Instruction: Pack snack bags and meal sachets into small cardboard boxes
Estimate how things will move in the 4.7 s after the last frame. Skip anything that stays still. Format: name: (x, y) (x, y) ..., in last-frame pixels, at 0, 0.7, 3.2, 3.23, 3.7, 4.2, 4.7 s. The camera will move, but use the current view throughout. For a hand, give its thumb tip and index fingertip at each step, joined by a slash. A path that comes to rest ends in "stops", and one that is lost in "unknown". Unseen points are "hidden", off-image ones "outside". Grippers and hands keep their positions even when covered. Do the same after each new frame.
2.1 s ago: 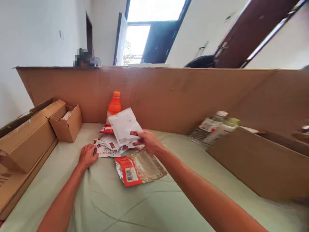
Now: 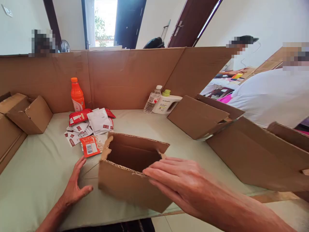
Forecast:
small cardboard box with taped flaps: hidden (126, 175) (98, 180) (99, 180) (97, 179) stops
left hand: (91, 186)/(86, 160) (92, 200)/(82, 163) (66, 200)/(67, 190) (66, 200)/(67, 189) stops

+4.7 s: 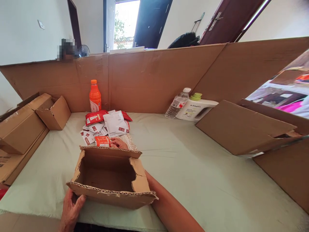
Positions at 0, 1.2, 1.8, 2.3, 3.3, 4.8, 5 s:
small cardboard box with taped flaps: (109, 177) (111, 178) (111, 177) (113, 179) (123, 179) (128, 180) (131, 183)
white Super Meal sachet: (115, 124) (115, 124) (115, 124) (115, 124) (115, 124) (137, 149) (123, 170)
left hand: (83, 191)/(83, 180) (83, 192)/(82, 178) (84, 192)/(82, 179) (84, 192)/(83, 178) (91, 193)/(90, 177) (110, 187)/(111, 165) (122, 209)/(119, 188)
right hand: (109, 144)/(109, 140) (113, 148)/(112, 144) (112, 147)/(112, 147) (113, 151)/(112, 152) (118, 126)/(122, 120) (142, 148)/(148, 162) (132, 165)/(142, 177)

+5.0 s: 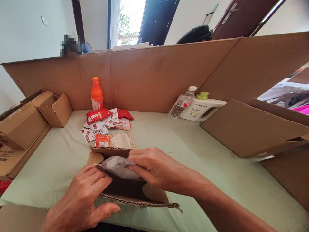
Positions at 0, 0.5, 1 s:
left hand: (118, 205)/(116, 185) (107, 212)/(111, 198) (109, 222)/(109, 204)
right hand: (129, 164)/(139, 176) (118, 186)/(116, 189) (125, 199)/(123, 201)

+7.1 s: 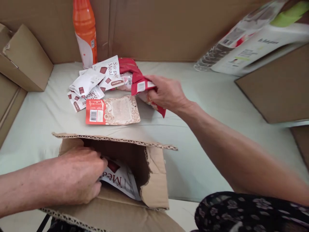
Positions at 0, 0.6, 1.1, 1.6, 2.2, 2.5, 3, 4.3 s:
small cardboard box with taped flaps: (113, 180) (113, 161) (103, 161) (105, 168) (108, 150) (106, 149) (104, 161) (109, 161)
white Super Meal sachet: (120, 179) (110, 152) hidden hidden hidden (118, 138) (108, 144) (109, 142)
red snack bag: (146, 92) hidden (111, 187) (114, 170) (95, 156) (96, 156) (98, 160) (107, 161)
left hand: (98, 178)/(103, 177) (91, 145)/(94, 153) (95, 144)/(90, 150) (91, 139)/(91, 145) (94, 133)/(95, 140) (97, 137)/(99, 140) (77, 153)/(97, 156) (86, 159)/(93, 155)

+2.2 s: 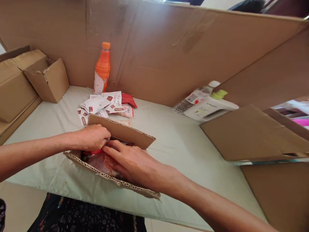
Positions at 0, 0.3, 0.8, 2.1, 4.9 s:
small cardboard box with taped flaps: (113, 158) (112, 156) (110, 167) (112, 169) (130, 185)
white Super Meal sachet: hidden (124, 149) (114, 153) (114, 152) hidden
red snack bag: (102, 161) (104, 162) (104, 166) (111, 168) hidden
left hand: (104, 142)/(103, 148) (108, 145)/(107, 149) (90, 155)/(104, 162) (93, 164)/(98, 162) (88, 174)/(88, 154)
right hand: (116, 162)/(105, 153) (128, 173)/(120, 167) (124, 164)/(121, 167) unknown

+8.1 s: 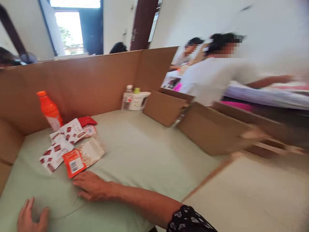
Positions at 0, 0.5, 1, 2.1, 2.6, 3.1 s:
small cardboard box with notched flaps: (215, 129) (225, 127) (170, 154) (99, 211) (95, 217) (91, 227)
orange and beige snack pouch: (83, 157) (83, 157) (83, 157) (83, 157) (84, 157) (85, 128)
right hand: (79, 196)/(74, 186) (201, 114)/(208, 107) (167, 156)/(168, 155) (104, 146)/(100, 143) (94, 156)/(90, 158) (100, 122)/(110, 127)

